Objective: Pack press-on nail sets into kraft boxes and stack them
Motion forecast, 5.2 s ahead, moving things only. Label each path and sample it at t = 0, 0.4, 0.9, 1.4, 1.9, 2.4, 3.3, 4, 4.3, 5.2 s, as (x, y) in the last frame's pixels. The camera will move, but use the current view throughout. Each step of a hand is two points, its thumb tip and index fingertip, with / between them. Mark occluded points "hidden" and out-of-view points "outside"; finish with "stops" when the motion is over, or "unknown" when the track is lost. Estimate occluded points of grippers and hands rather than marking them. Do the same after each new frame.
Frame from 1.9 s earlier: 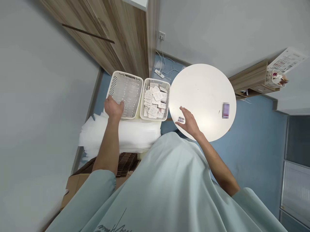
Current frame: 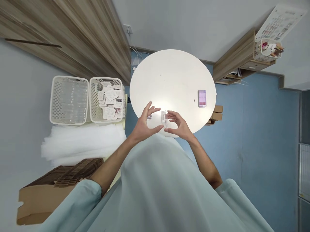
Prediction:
card of purple press-on nails: (149, 117) (149, 117) (149, 117) (149, 117) (149, 117) (149, 117) (149, 117) (149, 117) (157, 115) (163, 122)
clear plastic hinged case: (164, 119) (171, 121) (170, 123) (167, 126) (157, 120) (160, 116) (135, 125) (121, 131) (135, 124) (163, 116)
left hand: (164, 127)/(155, 101) (170, 127)/(163, 100) (169, 131)/(164, 102) (166, 136)/(157, 103) (156, 131)/(134, 101) (147, 123)/(141, 111) (132, 131)/(122, 118) (117, 137)/(107, 126) (132, 129)/(125, 116) (158, 123)/(153, 105)
right hand: (163, 130)/(166, 111) (170, 132)/(172, 111) (169, 135)/(171, 113) (167, 140)/(170, 115) (162, 127)/(166, 123) (168, 114)/(169, 117) (149, 115)/(152, 113) (151, 118)/(152, 115) (160, 116)/(161, 114) (166, 122)/(167, 119)

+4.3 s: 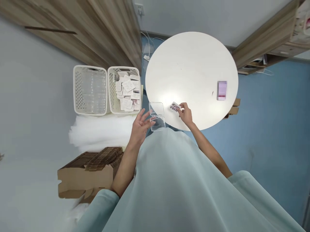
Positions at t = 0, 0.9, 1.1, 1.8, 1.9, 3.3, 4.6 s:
card of purple press-on nails: (175, 107) (189, 115) (187, 118) (184, 124) (183, 124) (183, 119) (163, 111)
clear plastic hinged case: (157, 116) (185, 109) (184, 110) (183, 116) (183, 116) (182, 118) (163, 111)
left hand: (155, 121)/(146, 107) (185, 117)/(177, 96) (184, 117)/(176, 96) (181, 122)/(175, 103) (180, 122)/(174, 104) (184, 122)/(174, 101) (158, 114)/(157, 108)
right hand: (178, 108)/(179, 106) (192, 116)/(193, 112) (191, 117)/(190, 114) (197, 99)/(193, 106) (197, 99)/(193, 105) (192, 126)/(188, 121) (167, 115)/(169, 114)

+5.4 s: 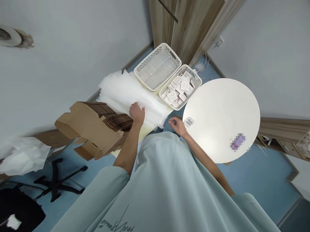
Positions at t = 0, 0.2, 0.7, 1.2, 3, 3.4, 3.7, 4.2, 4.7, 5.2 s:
card of purple press-on nails: (189, 122) (189, 122) (189, 122) (189, 122) (189, 122) (190, 122) (190, 123) (190, 123) (198, 128) (200, 137)
clear plastic hinged case: (189, 122) (189, 122) (189, 122) (189, 122) (189, 122) (189, 122) (190, 122) (191, 123) (199, 129) (201, 137)
white foam wrap sheet: (133, 98) (133, 98) (147, 103) (216, 123) (217, 132) (213, 128) (212, 127) (211, 129) stops
left hand: (144, 107)/(139, 102) (143, 108)/(142, 105) (169, 115)/(169, 115) (213, 130)/(213, 127) (210, 130)/(209, 131) (204, 123)/(202, 123) (201, 121)/(199, 121) (186, 125)/(192, 121) (194, 130)/(200, 124) (195, 137)/(201, 136)
right hand: (170, 122)/(170, 122) (169, 122)/(169, 123) (179, 118)/(179, 113) (226, 131)/(219, 131) (215, 132)/(211, 130) (215, 134)/(212, 135) (218, 135)/(215, 138) (217, 133)/(214, 135) (215, 138)/(215, 139) (211, 142)/(211, 141)

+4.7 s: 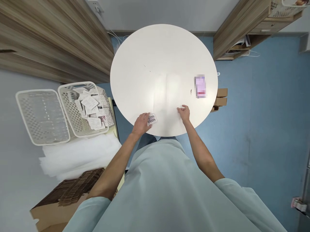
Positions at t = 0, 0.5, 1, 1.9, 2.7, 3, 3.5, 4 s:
card of purple press-on nails: (152, 119) (164, 122) (167, 121) (166, 122) hidden hidden hidden hidden
clear plastic hinged case: (152, 119) (163, 122) (166, 121) (166, 122) (162, 126) (163, 125) (163, 126) hidden
left hand: (150, 124)/(150, 113) (159, 127)/(165, 119) (163, 126)/(166, 117) (164, 126)/(165, 116) (157, 122)/(158, 122) (157, 122)/(157, 123) (158, 122)/(159, 117) (161, 131)/(165, 121)
right hand: (178, 108)/(181, 106) (178, 113)/(179, 112) (179, 105)/(180, 103) (169, 126)/(169, 128) (163, 125)/(164, 126) (166, 123)/(168, 122) (166, 122)/(167, 123) (166, 122)/(166, 124)

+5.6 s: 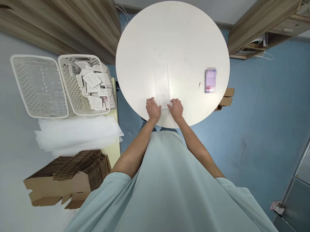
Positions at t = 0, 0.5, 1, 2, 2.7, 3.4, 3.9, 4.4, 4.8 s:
white foam wrap sheet: (162, 88) (160, 90) (160, 96) (160, 96) (161, 102) (160, 101) (160, 112) (160, 106) (160, 109)
left hand: (160, 105)/(155, 97) (162, 110)/(165, 101) (161, 112)/(159, 109) (159, 110)/(159, 101) (159, 112)/(157, 113) (159, 110)/(161, 102) (159, 121)/(160, 113) (160, 107)/(157, 108) (158, 109)/(153, 105)
right hand: (169, 104)/(169, 102) (167, 111)/(164, 103) (165, 111)/(165, 108) (164, 112)/(162, 100) (166, 111)/(166, 109) (163, 111)/(160, 103) (162, 121)/(161, 114) (164, 105)/(162, 101) (164, 110)/(165, 109)

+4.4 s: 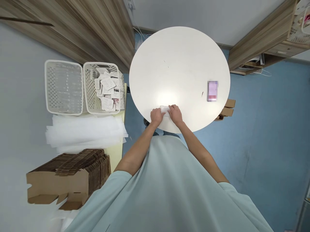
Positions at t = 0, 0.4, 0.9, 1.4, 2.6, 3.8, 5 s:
white foam wrap sheet: (165, 111) (165, 114) (149, 110) stops
flat kraft box blank: (59, 186) (59, 186) (59, 186) (59, 186) (64, 185) (46, 202) (179, 105)
left hand: (165, 112)/(162, 113) (163, 113)/(158, 110) (145, 110)/(142, 107) (137, 119)/(137, 115) (87, 186)/(86, 184) outside/(23, 230) (175, 122)/(182, 121)
right hand: (169, 110)/(167, 106) (169, 115)/(170, 114) (151, 112)/(154, 114) (158, 116)/(160, 115) (108, 168)/(114, 160) (97, 190)/(96, 187) (196, 118)/(194, 119)

